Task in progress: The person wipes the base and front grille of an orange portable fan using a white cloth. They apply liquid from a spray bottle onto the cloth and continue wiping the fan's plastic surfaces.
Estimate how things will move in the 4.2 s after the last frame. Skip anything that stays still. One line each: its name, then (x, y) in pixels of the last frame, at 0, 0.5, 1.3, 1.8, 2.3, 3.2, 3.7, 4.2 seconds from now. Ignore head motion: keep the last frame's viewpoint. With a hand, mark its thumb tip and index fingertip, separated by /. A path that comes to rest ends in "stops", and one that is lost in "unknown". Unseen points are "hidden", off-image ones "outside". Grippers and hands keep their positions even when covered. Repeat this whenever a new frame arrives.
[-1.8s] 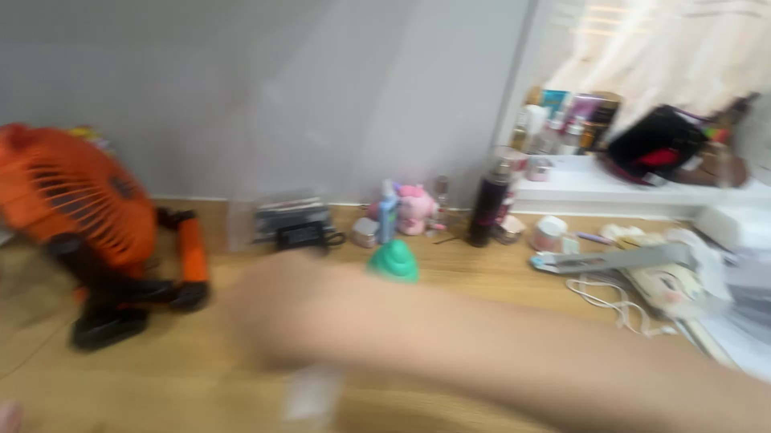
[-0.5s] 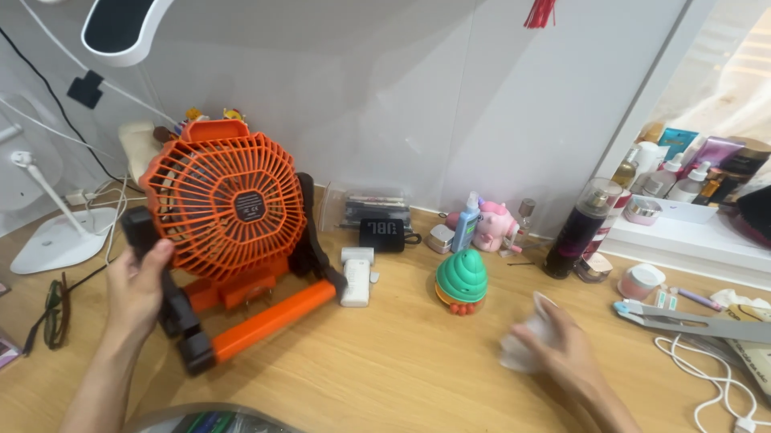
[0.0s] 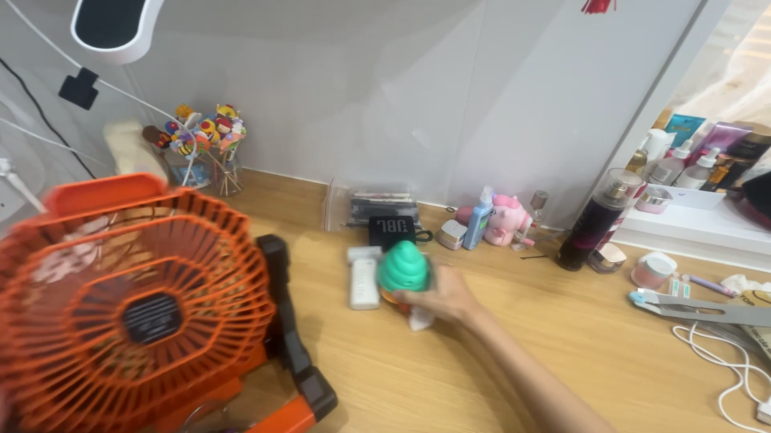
orange portable fan: (224, 274) (208, 298) (584, 269) (576, 262) (576, 263) (557, 267) (539, 254) (539, 260)
white cloth: (420, 318) (376, 244) (619, 368) (624, 360) (580, 357) (544, 396) (531, 371) (570, 390)
green spiral-shell crab toy: (404, 274) (377, 265) (334, 251) stops
right hand: (395, 297)/(417, 264) (352, 258)/(377, 233) (629, 404)/(610, 359) (614, 384)/(595, 350) (577, 370)/(561, 350) outside/(532, 382) (564, 416)/(527, 365) (591, 430)/(554, 378)

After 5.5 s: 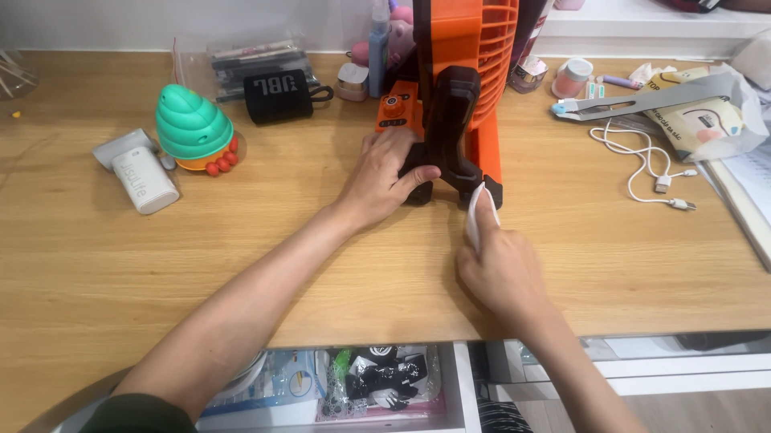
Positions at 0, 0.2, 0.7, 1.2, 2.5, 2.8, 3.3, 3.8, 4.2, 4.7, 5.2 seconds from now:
orange portable fan: (464, 78) (463, 79) (461, 80) (482, 83) (483, 75) (483, 75) (483, 75) (483, 75) (483, 75) (483, 75) (465, 74)
white cloth: (477, 214) (474, 213) (509, 203) (492, 219) (501, 220) (508, 218) (487, 210) (455, 190) (458, 185) (500, 150) (632, 143)
left hand: (439, 172)/(423, 150) (438, 171)/(423, 152) (430, 169)/(418, 148) (410, 156)/(406, 138) (472, 193)/(468, 192) (439, 203)/(438, 198) (446, 207)/(445, 205) (432, 219)/(428, 222) (422, 219)/(420, 222) (432, 210)/(415, 204) (414, 225)/(391, 193)
right hand: (468, 248)/(482, 195) (466, 248)/(484, 195) (494, 218)/(479, 183) (474, 224)/(459, 205) (466, 215)/(453, 180) (470, 195)/(459, 187) (463, 204)/(457, 192) (460, 191)/(450, 188) (461, 190)/(449, 179) (513, 149)/(511, 144) (624, 130)/(617, 129)

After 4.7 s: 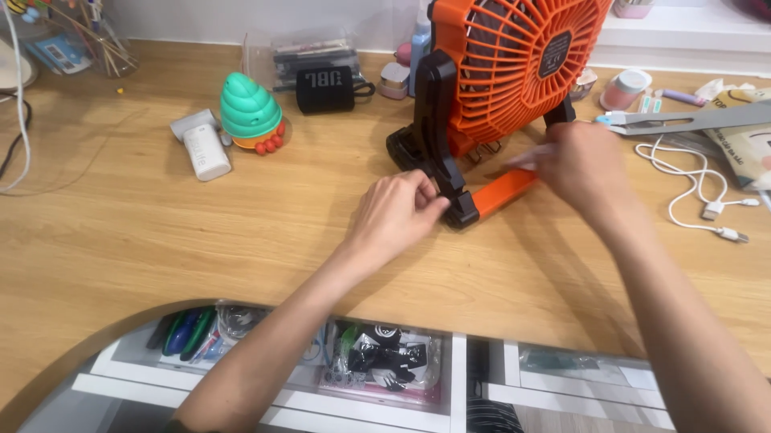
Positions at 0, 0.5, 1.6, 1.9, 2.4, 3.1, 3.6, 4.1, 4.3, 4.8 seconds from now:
orange portable fan: (504, 78) (492, 77) (460, 74) stops
white cloth: (530, 156) (670, 160) (542, 166) (554, 168) (549, 167) (560, 165) (549, 164) (531, 167) (558, 166) (548, 163)
left hand: (446, 205)/(433, 198) (428, 217)/(412, 185) (501, 162)/(502, 166) (508, 172)/(500, 176) (500, 174)/(499, 178) (507, 176)/(501, 179) (492, 175)/(488, 180) (481, 170)/(479, 175) (500, 179)/(496, 182) (489, 174)/(487, 179)
right hand: (543, 157)/(542, 152) (661, 146)/(655, 144) (527, 177)/(533, 165) (537, 179)/(543, 171) (539, 179)/(544, 168) (553, 185)/(551, 165) (545, 183)/(546, 162) (534, 184)/(539, 170) (555, 178)/(562, 167) (543, 181)/(552, 167)

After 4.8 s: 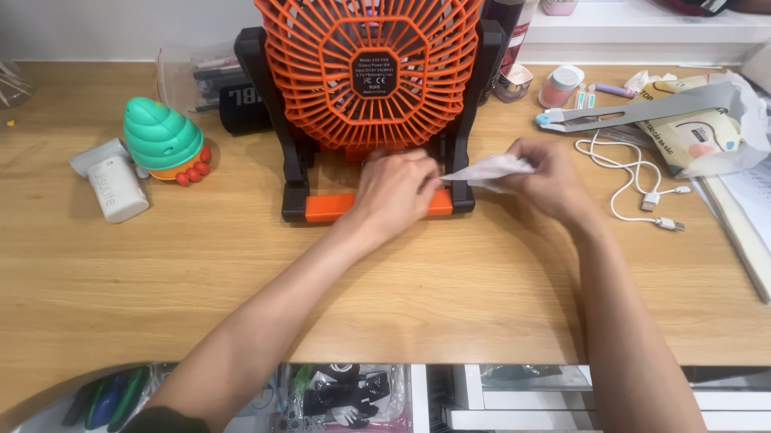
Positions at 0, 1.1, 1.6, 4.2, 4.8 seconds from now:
white cloth: (490, 171) (498, 167) (484, 173) (492, 158) (489, 155)
right hand: (488, 189)/(495, 174) (501, 183)/(502, 177) (491, 188)/(492, 182) outside outside

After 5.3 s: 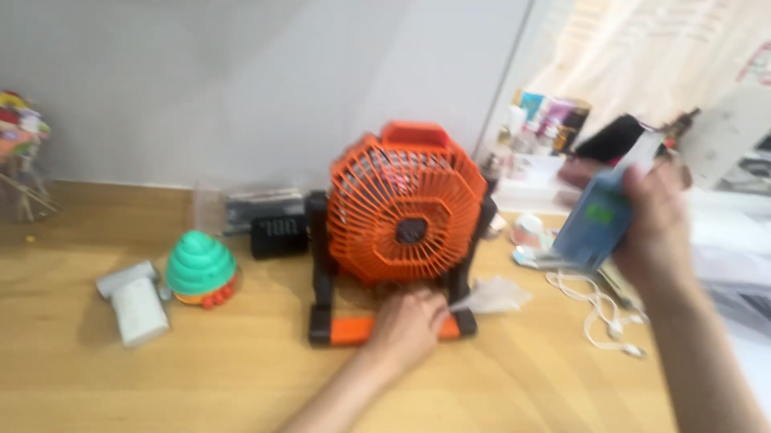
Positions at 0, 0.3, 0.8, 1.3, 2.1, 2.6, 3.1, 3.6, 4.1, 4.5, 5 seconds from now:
white cloth: (494, 296) (486, 296) (478, 296) (497, 291) (488, 292) (478, 294) (469, 296) (464, 297) (496, 293) (496, 293) (495, 315)
blue spray bottle: (599, 216) (541, 356) (503, 361) (490, 352) (540, 371) (495, 338) (488, 328) (501, 318) (566, 298) (547, 262) (553, 268)
right hand: (623, 170)/(599, 180) (519, 315)/(554, 251) (467, 334)/(493, 262) (464, 337)/(485, 277) (535, 334)/(522, 265) (474, 317)/(482, 263) (473, 304)/(476, 256) (481, 291)/(487, 253) (541, 276)/(584, 236) (540, 245)/(588, 219) (483, 295)/(480, 274)

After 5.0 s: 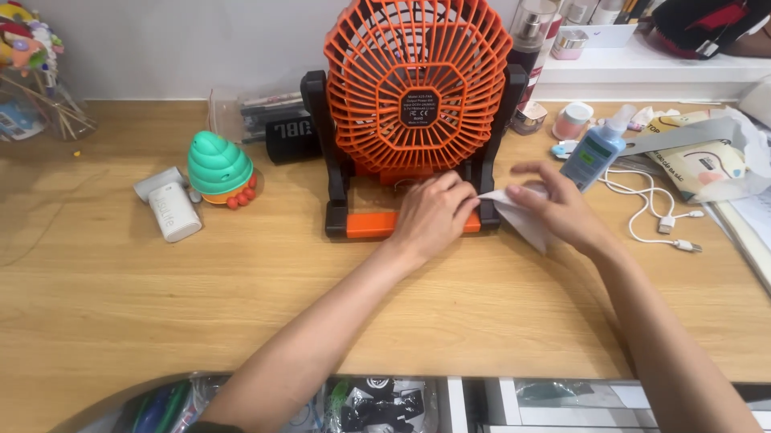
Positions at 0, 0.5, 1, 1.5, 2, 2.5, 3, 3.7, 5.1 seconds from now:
white cloth: (520, 213) (521, 201) (513, 204) (521, 192) (522, 192) (578, 165) (502, 227) (490, 225) (479, 217)
left hand: (473, 202)/(473, 202) (465, 206)/(460, 212) (458, 201)/(453, 208) (465, 206)/(461, 214) (470, 211)/(466, 217) (480, 227)/(456, 194) (474, 234)/(461, 216) (453, 254)/(436, 204) (409, 241)/(397, 215)
right hand: (509, 192)/(508, 171) (515, 197)/(518, 184) (509, 195)/(510, 183) (508, 209)/(509, 193) (524, 199)/(527, 193) (577, 172)/(587, 173) (503, 244)/(493, 229) (493, 250)/(481, 214) (465, 251)/(458, 218)

